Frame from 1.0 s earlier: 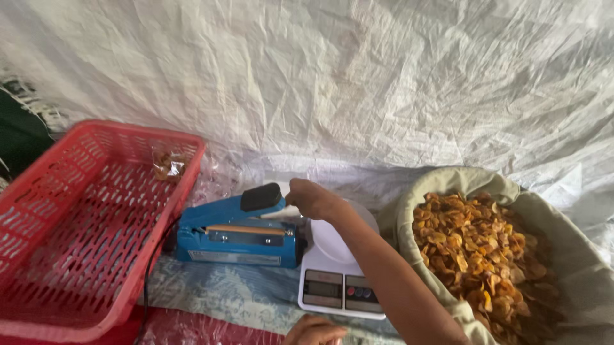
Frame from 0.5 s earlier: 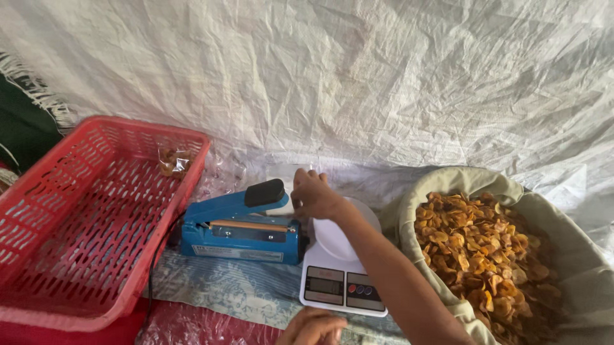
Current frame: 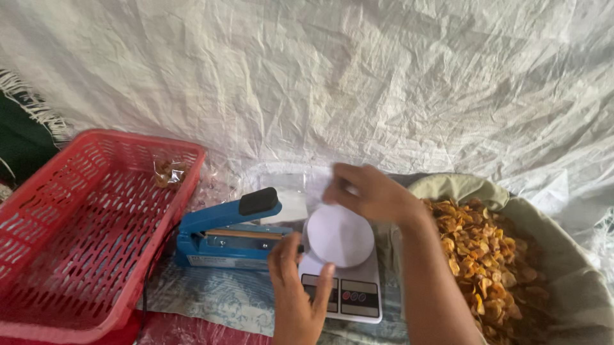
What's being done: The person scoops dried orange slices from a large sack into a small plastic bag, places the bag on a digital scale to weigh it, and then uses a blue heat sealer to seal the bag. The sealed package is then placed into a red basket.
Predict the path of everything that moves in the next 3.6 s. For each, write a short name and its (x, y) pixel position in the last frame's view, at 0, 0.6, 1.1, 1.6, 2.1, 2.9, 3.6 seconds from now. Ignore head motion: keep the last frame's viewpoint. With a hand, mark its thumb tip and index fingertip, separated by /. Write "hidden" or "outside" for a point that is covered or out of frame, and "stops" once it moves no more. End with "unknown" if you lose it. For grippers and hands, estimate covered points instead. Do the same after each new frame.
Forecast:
small clear plastic bag: (321, 192) (362, 290) (350, 241) (361, 234) (354, 223) (339, 223) (342, 223)
left hand: (330, 267)/(292, 236) (349, 289)/(342, 292) (346, 226)/(345, 225) (359, 200)/(344, 211) (360, 183)/(353, 179) (338, 197)/(334, 203) (334, 205)/(324, 199)
right hand: (331, 191)/(334, 191) (413, 266)/(425, 231) (357, 223)/(356, 208) (368, 200)/(364, 203) (358, 182)/(359, 186) (346, 204)/(352, 211) (356, 217)/(365, 217)

